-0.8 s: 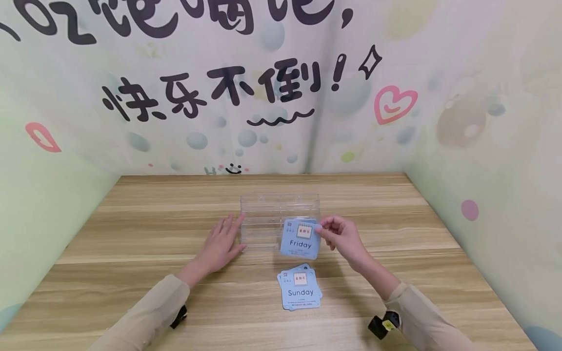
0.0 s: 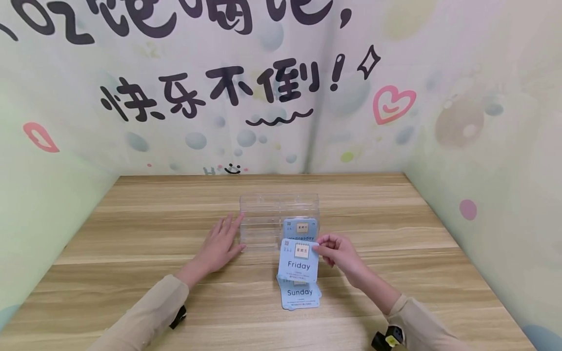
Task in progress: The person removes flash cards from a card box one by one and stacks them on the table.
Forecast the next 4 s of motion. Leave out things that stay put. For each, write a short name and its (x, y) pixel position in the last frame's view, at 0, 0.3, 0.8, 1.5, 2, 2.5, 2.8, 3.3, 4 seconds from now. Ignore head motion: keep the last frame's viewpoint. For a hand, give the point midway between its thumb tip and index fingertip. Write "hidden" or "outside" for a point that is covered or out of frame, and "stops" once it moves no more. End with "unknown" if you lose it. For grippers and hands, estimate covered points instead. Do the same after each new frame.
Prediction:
blue Friday flash card: (299, 261) (299, 269) (297, 282) stops
right hand: (313, 248) (311, 256) (308, 266) (307, 268) (308, 268) (311, 267) (318, 258) (319, 254) (316, 249)

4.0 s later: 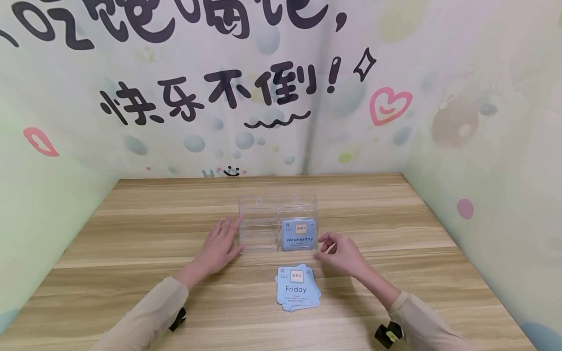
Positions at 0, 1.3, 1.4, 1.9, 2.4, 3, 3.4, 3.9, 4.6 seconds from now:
right hand: (315, 249) (315, 228) (315, 227) (313, 224) (311, 224) (312, 224) (314, 223) stops

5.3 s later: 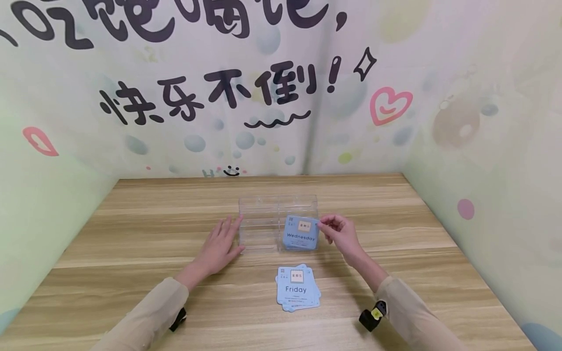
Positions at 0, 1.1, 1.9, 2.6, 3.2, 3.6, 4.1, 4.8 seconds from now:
blue Wednesday flash card: (301, 233) (299, 257) (297, 277) (296, 286) stops
right hand: (318, 224) (314, 243) (310, 260) (308, 269) (309, 270) (311, 269) (315, 266) (314, 260)

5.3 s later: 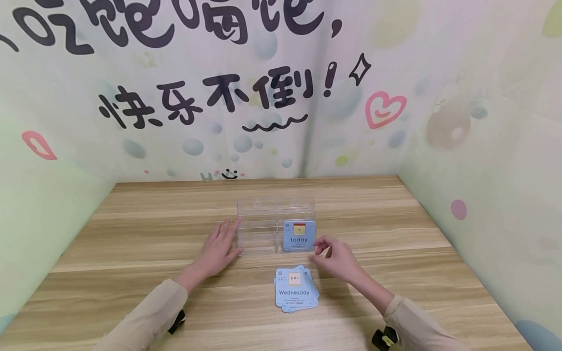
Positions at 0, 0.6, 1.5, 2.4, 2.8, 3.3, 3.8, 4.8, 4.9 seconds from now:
right hand: (311, 252) (310, 243) (313, 232) (310, 225) (310, 224) (311, 224) (314, 223) stops

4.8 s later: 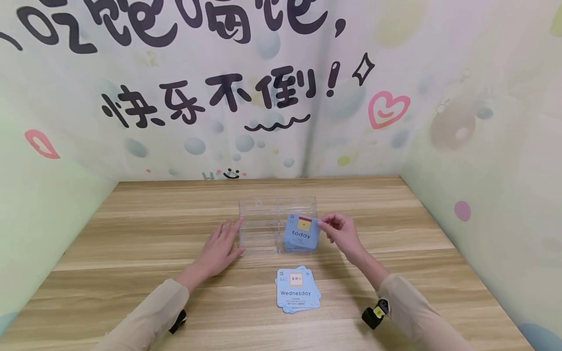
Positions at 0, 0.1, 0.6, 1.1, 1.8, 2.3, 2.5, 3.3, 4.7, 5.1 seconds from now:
blue today flash card: (301, 232) (302, 232) (301, 236) (300, 242) (299, 258) (297, 274) (295, 279) (296, 287) stops
right hand: (318, 222) (318, 223) (319, 227) (319, 231) (316, 244) (310, 259) (309, 263) (307, 272) (310, 273) (312, 270)

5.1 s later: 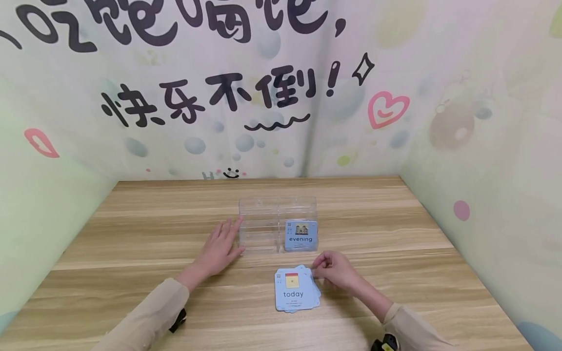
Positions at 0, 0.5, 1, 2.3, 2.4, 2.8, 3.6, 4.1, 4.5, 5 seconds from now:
right hand: (312, 269) (314, 264) (314, 259) (313, 242) (313, 241) (314, 236) (314, 228) stops

